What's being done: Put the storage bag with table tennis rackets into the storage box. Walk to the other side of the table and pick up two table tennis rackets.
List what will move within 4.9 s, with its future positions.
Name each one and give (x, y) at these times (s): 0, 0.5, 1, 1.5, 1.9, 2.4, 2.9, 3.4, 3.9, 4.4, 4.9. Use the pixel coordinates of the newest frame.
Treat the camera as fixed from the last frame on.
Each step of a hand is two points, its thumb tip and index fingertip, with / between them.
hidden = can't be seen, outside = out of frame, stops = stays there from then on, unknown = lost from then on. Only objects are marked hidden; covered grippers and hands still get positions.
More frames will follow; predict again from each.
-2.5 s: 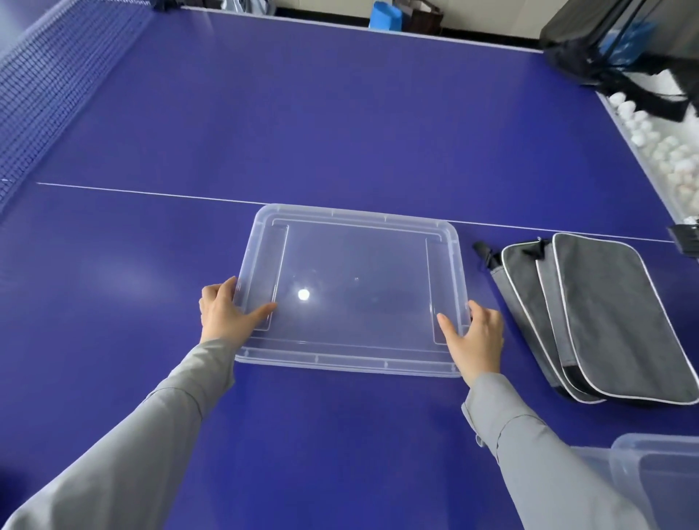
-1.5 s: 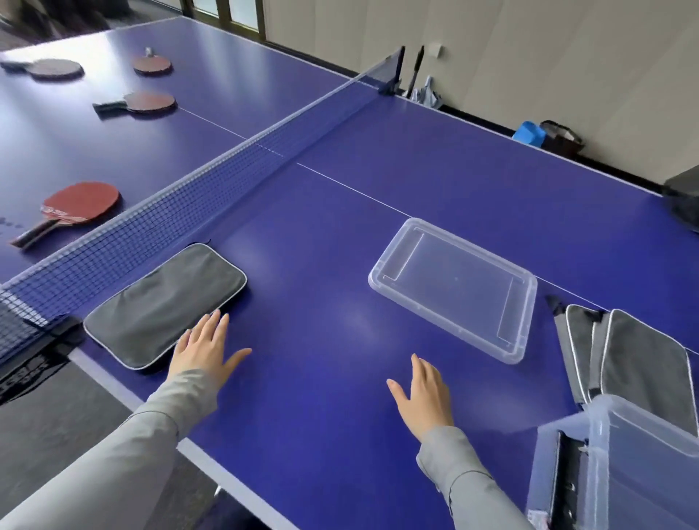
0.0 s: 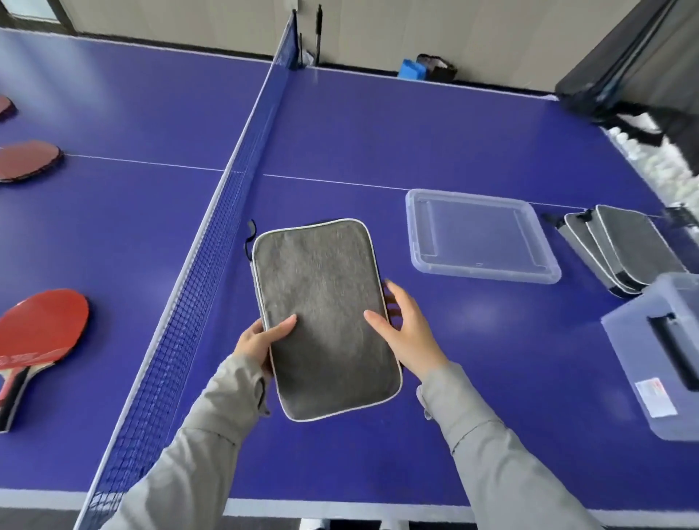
gray zippered racket bag: (325, 317) (521, 329) outside outside outside outside outside outside outside stops
left hand: (298, 321)/(296, 319) (484, 355)/(470, 344) outside/(671, 351) outside outside outside/(676, 340) outside/(642, 362) outside/(634, 357) outside outside/(665, 360) outside
right hand: (365, 310)/(381, 281) (576, 360)/(570, 348) outside outside outside outside outside outside outside outside outside

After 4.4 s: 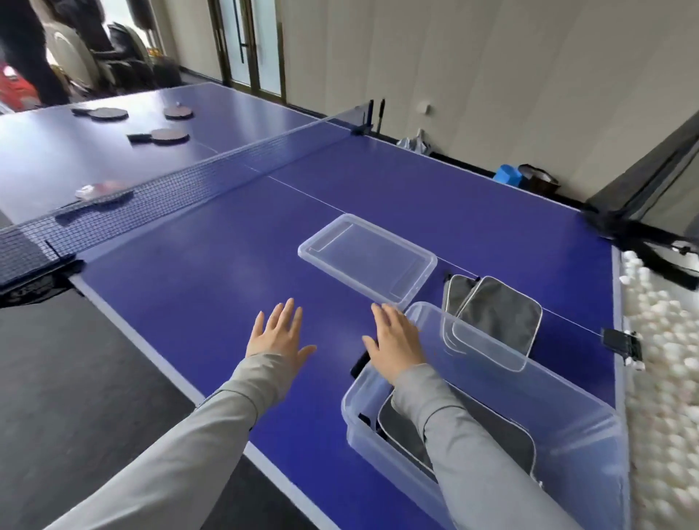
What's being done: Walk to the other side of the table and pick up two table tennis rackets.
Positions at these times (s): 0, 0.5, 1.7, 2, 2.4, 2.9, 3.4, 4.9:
left hand: (314, 339)/(298, 301) (107, 478)/(82, 451) outside outside outside outside outside (24, 178)/(37, 174)
right hand: (365, 332)/(375, 300) (173, 449)/(185, 413) (43, 421)/(55, 403) outside outside outside outside (66, 211)/(75, 215)

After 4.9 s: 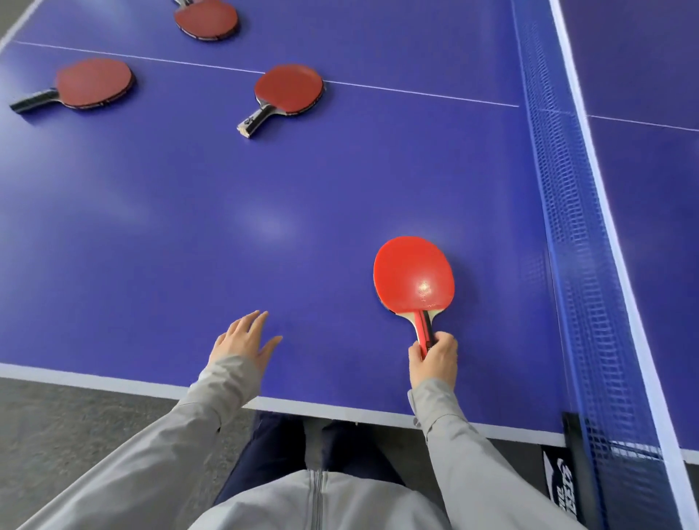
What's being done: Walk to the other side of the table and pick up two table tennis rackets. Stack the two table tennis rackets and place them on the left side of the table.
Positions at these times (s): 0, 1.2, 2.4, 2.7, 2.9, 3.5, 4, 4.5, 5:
bright red racket with red-black handle: (415, 284) (404, 181) (354, 249) (348, 252) (347, 253) (339, 254) (402, 342) outside outside
dark red racket with gray-black handle: (285, 94) (281, 86) (328, 252) (338, 252) (341, 253) (334, 256) hidden hidden hidden
left hand: (277, 333)/(262, 306) (268, 124)/(265, 128) (339, 331)/(344, 310) (328, 331)/(344, 312) (325, 318)/(345, 309) (332, 310)/(323, 309) (361, 422)/(349, 402) outside outside
right hand: (415, 344)/(431, 342) (389, 235)/(402, 238) (343, 302)/(359, 301) (330, 315)/(349, 308) (327, 313)/(347, 307) (350, 385)/(379, 365) outside outside outside

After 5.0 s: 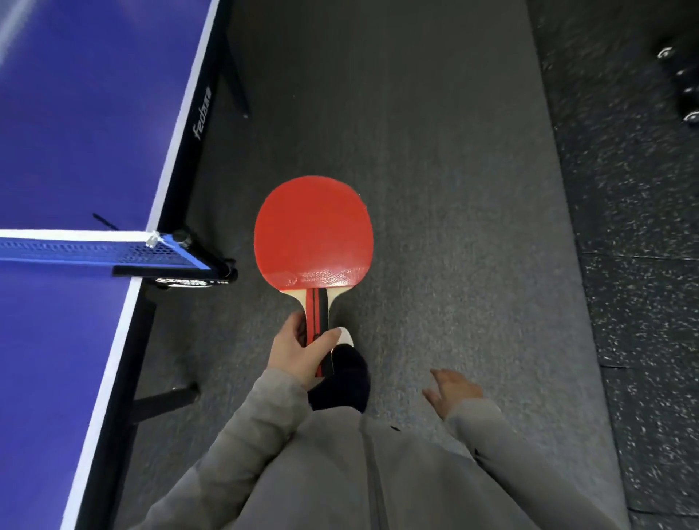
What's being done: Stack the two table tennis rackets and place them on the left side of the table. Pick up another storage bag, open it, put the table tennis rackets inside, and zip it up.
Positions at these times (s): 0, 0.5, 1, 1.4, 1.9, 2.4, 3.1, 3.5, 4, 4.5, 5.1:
bright red racket with red-black handle: (313, 247) (267, 153) (178, 153) (122, 184) (40, 204) (60, 231) (65, 233) (60, 233) (39, 241) stops
dark red racket with gray-black handle: hidden hidden hidden hidden (29, 185) (45, 215) (47, 214) (45, 211) stops
left hand: (335, 330)/(320, 333) (304, 189)/(289, 194) (244, 106)/(241, 138) (180, 123)/(183, 141) (73, 147)/(73, 159) (80, 185)/(90, 199) (82, 186)/(85, 204) (85, 177)/(88, 199) (116, 75)/(71, 90) outside outside
right hand: (422, 388)/(431, 367) (389, 239)/(391, 223) (364, 158)/(359, 151) (312, 124)/(305, 119) (152, 94)/(137, 86) (132, 118)/(111, 107) (141, 124)/(110, 106) (140, 114)/(110, 99) (169, 17)/outside outside outside

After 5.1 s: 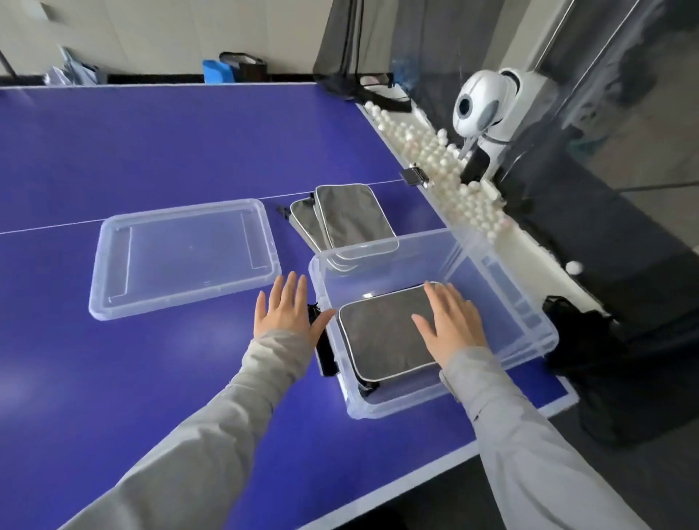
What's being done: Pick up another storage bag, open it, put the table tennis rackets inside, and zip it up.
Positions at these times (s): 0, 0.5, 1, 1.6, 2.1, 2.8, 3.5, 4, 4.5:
gray zippered racket bag: (355, 220) (355, 220) (353, 223) (359, 193) (248, 196) outside outside outside outside
left hand: (329, 306)/(297, 271) (335, 245)/(310, 256) (329, 249)/(314, 268) (330, 244)/(313, 264) (161, 222)/(186, 228) outside outside outside outside
right hand: (418, 312)/(430, 280) (411, 216)/(417, 200) (371, 216)/(389, 220) (374, 183)/(389, 178) (280, 188)/(299, 180) outside outside (64, 347)/(43, 352) (68, 355)/(48, 358)

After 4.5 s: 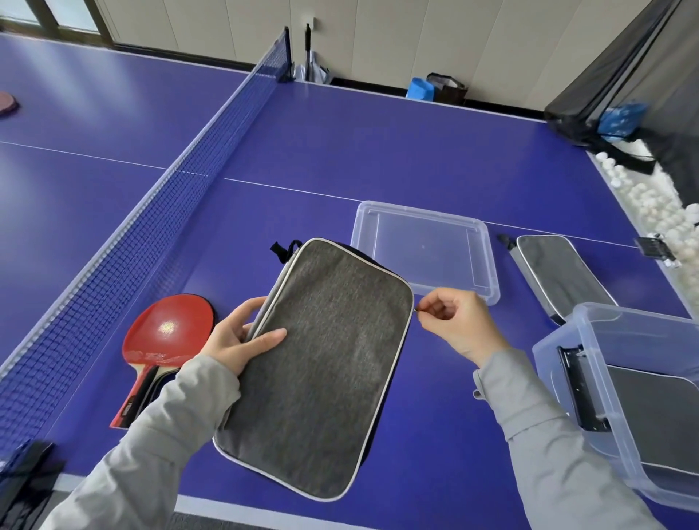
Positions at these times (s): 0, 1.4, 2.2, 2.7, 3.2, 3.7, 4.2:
gray zippered racket bag: (317, 368) (308, 310) (363, 343) (370, 358) (374, 372) (347, 391) (338, 405)
left hand: (282, 336)/(282, 307) (275, 309)/(249, 326) (330, 338)/(314, 322) (377, 349)/(373, 317) (370, 374)/(378, 337) (256, 394)/(244, 361) (257, 402)/(241, 363)
right hand: (419, 315)/(417, 313) (334, 400)/(330, 404) (415, 344)/(403, 328) (375, 382)/(373, 348) (372, 397)/(387, 344) (446, 409)/(454, 359) (429, 434)/(427, 387)

